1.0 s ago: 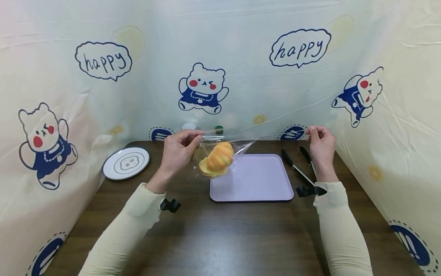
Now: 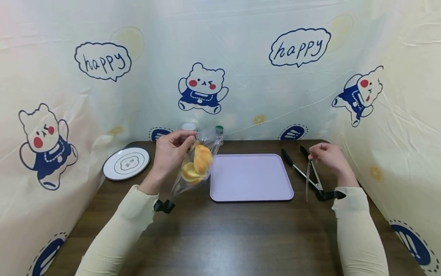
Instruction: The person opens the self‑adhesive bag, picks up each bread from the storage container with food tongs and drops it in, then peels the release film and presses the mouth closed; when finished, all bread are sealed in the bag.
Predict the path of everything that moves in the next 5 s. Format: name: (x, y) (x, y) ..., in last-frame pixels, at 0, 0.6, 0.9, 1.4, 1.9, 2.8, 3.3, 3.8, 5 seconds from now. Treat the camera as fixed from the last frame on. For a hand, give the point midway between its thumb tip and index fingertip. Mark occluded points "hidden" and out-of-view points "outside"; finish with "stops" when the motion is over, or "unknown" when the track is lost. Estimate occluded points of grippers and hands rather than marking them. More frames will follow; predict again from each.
clear plastic bag of bread: (197, 163) (199, 164) (197, 162) (201, 162) (206, 161) (210, 162) (213, 157) (208, 161) (223, 161)
thin clear release film strip: (307, 179) (307, 187) (305, 186) (303, 181) (303, 181) (303, 181) (303, 181) (303, 181) hidden
right hand: (305, 150) (298, 166) (300, 164) (294, 151) (251, 152) (235, 145) (240, 142) (235, 147) (249, 140)

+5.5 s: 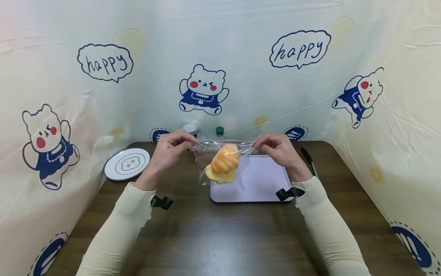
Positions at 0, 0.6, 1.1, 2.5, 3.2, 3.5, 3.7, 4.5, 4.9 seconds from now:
clear plastic bag of bread: (223, 162) (225, 160) (227, 159) (239, 163) (237, 165) (237, 165) (237, 165) (239, 161) (230, 160)
left hand: (187, 142) (192, 142) (192, 145) (214, 151) (214, 163) (213, 163) (211, 163) (202, 164) (196, 152)
right hand: (250, 147) (249, 146) (251, 143) (242, 142) (241, 142) (242, 142) (242, 142) (248, 140) (245, 140)

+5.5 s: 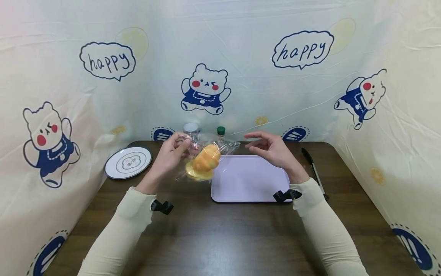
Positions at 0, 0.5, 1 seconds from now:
clear plastic bag of bread: (204, 160) (188, 173) (183, 176)
left hand: (183, 140) (170, 148) (159, 149)

